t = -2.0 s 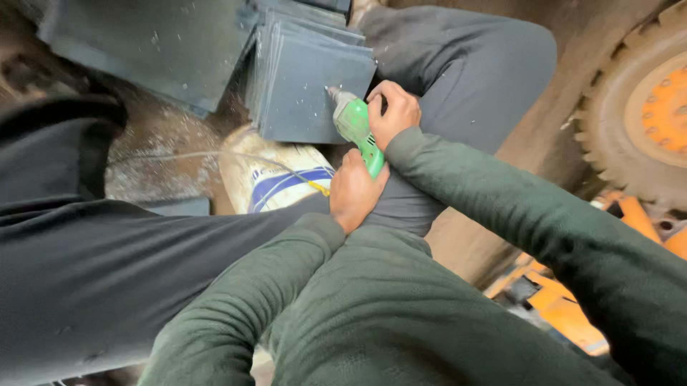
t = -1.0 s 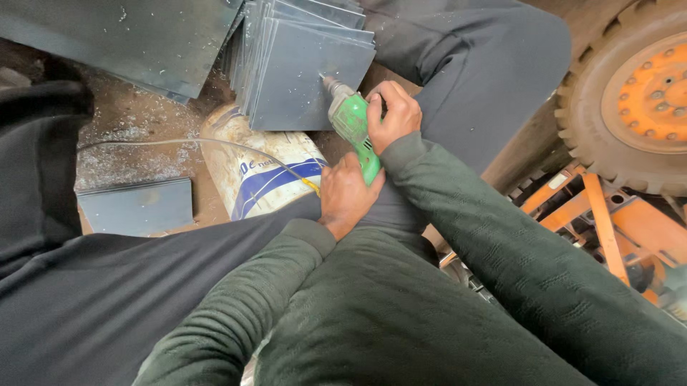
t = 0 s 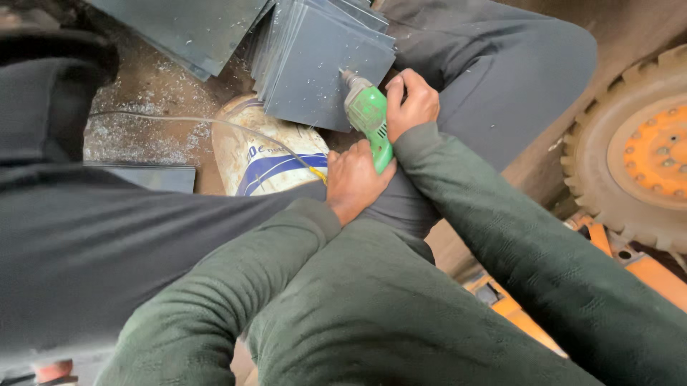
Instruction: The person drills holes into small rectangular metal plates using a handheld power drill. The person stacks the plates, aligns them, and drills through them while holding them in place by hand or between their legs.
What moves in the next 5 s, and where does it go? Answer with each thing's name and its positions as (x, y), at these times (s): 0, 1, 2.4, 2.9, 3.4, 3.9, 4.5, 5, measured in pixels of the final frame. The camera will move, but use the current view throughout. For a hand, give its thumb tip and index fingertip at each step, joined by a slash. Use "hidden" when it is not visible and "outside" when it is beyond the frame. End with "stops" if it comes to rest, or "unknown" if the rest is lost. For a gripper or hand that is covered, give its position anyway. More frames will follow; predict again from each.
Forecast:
green power drill: (368, 114) (380, 112) (370, 113) (371, 110) (362, 117) (349, 107) (341, 91) (340, 88)
left hand: (393, 160)/(369, 158) (391, 172)/(371, 148) (392, 167)/(368, 144) (394, 165)/(370, 143) (392, 162)/(367, 143) (391, 153)/(365, 145) (392, 144)/(365, 139) (392, 148)/(366, 148)
right hand: (396, 77)/(395, 90) (395, 95)/(406, 80) (385, 94)/(391, 79) (386, 88)/(392, 73) (379, 93)/(379, 81) (365, 87)/(363, 88) (357, 80)/(355, 81) (358, 86)/(359, 86)

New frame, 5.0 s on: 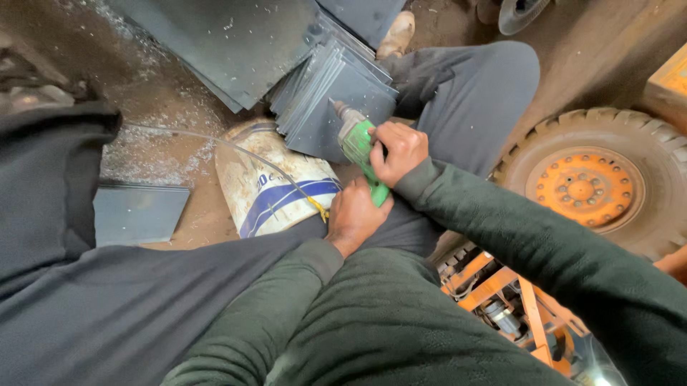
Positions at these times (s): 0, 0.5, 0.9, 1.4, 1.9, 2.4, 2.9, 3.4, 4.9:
green power drill: (357, 140) (358, 140) (358, 140) (362, 145) (363, 161) (356, 190) (374, 189) (367, 189) (375, 160)
left hand: (391, 196)/(367, 192) (391, 195)/(367, 189) (391, 195)/(368, 188) (389, 194)/(366, 186) (385, 205)/(359, 195) (373, 231)/(345, 215) (381, 233)/(361, 216) (381, 234)/(356, 216) (383, 206)/(367, 191)
right hand: (378, 144)/(379, 144) (377, 144)/(375, 139) (376, 145)/(374, 138) (381, 143)/(379, 141) (381, 157)/(382, 154) (380, 174)/(382, 170) (381, 176)/(387, 158) (377, 170)/(377, 154) (390, 148)/(389, 132)

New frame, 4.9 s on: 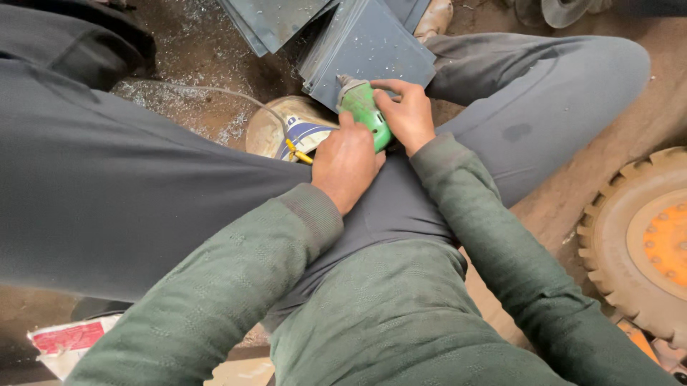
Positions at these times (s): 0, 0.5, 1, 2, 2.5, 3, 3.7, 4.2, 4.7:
green power drill: (362, 107) (363, 102) (363, 101) (362, 100) (362, 100) (359, 99) (358, 97) (345, 101) (341, 98)
left hand: (379, 155)/(359, 140) (379, 152)/(359, 137) (380, 152)/(359, 138) (379, 150)/(359, 137) (379, 151)/(359, 138) (377, 150)/(356, 137) (394, 146)/(366, 137) (382, 158)/(352, 149) (373, 160)/(344, 147)
right hand: (377, 94)/(374, 82) (379, 88)/(375, 78) (380, 87)/(375, 78) (379, 86)/(377, 76) (378, 87)/(374, 75) (375, 85)/(371, 73) (370, 81)/(371, 77) (357, 99)/(358, 96) (354, 100)/(350, 94)

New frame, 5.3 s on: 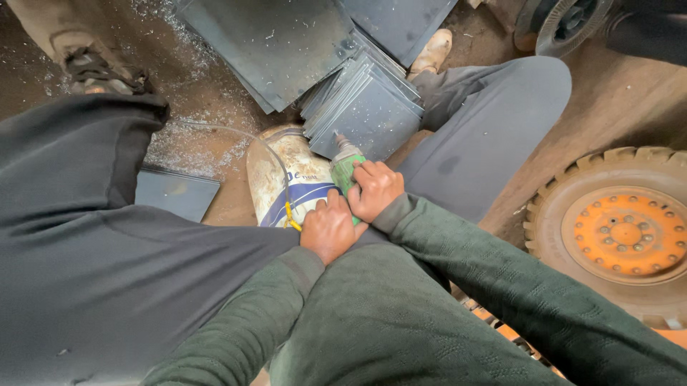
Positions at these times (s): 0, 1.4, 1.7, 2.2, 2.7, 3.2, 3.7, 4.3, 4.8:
green power drill: (346, 172) (341, 170) (340, 170) (352, 208) (345, 214) (344, 207) (342, 202) (345, 198) (349, 197)
blue-grey rectangular metal plate: (366, 122) (366, 122) (366, 122) (366, 122) (366, 122) (380, 119) (398, 126) (404, 129) (406, 134)
left hand: (367, 225)/(343, 210) (353, 210)/(324, 191) (348, 209)/(322, 192) (349, 197)/(315, 197) (302, 79)/(296, 85) (284, 68)/(284, 74) (303, 93)/(291, 94) (307, 99)/(297, 97) (241, 41)/(277, 65)
right hand: (356, 183)/(356, 178) (365, 167)/(357, 155) (361, 164)/(348, 152) (362, 192)/(345, 180) (362, 205)/(356, 189) (356, 199)/(351, 183) (352, 194)/(351, 180) (354, 192)/(352, 178) (363, 190)/(359, 175)

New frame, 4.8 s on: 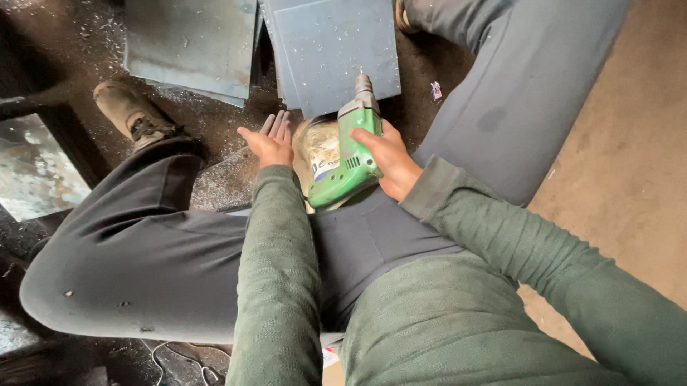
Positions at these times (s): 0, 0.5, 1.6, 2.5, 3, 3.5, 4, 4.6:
green power drill: (357, 147) (363, 146) (378, 128) (392, 141) (400, 146) (394, 142) (392, 137) (390, 126)
blue-grey rectangular metal plate: (338, 54) (346, 57) (417, 8) outside (285, 12) (0, 172) (55, 325) (198, 344)
left hand: (238, 127)/(274, 112) (306, 90)/(313, 101) (351, 69)/(339, 65) (331, 35)/(313, 33) (236, 24)/(237, 21) (1, 169)/outside (94, 290)/(85, 298) (236, 339)/(234, 344)
right hand: (355, 131)/(352, 122) (358, 133)/(357, 120) (368, 142)/(390, 92) (390, 144)/(403, 99) (397, 141)/(398, 110) (390, 138)/(389, 106) (390, 131)/(380, 104) (390, 119)/(369, 94)

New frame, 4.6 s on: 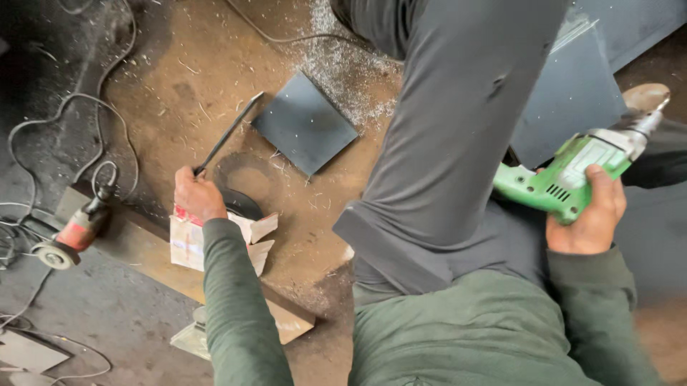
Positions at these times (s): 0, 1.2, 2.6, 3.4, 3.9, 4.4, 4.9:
green power drill: (577, 174) (568, 142) (563, 121) (554, 116) stops
blue-grey rectangular metal plate: (229, 134) (243, 151) (291, 133) (295, 139) (293, 131) (293, 130) (288, 123)
left hand: (200, 172)/(195, 173) (214, 173)/(213, 173) (278, 165)/(295, 168) (283, 166)/(294, 156) (283, 155)/(293, 147) (284, 151)/(294, 143) (295, 151)/(279, 160)
right hand: (594, 169)/(595, 141) (587, 142)/(578, 125) (574, 108)/(560, 101) (567, 105)/(554, 98) (570, 102)/(555, 97) (566, 102)/(551, 97) (561, 102)/(546, 97)

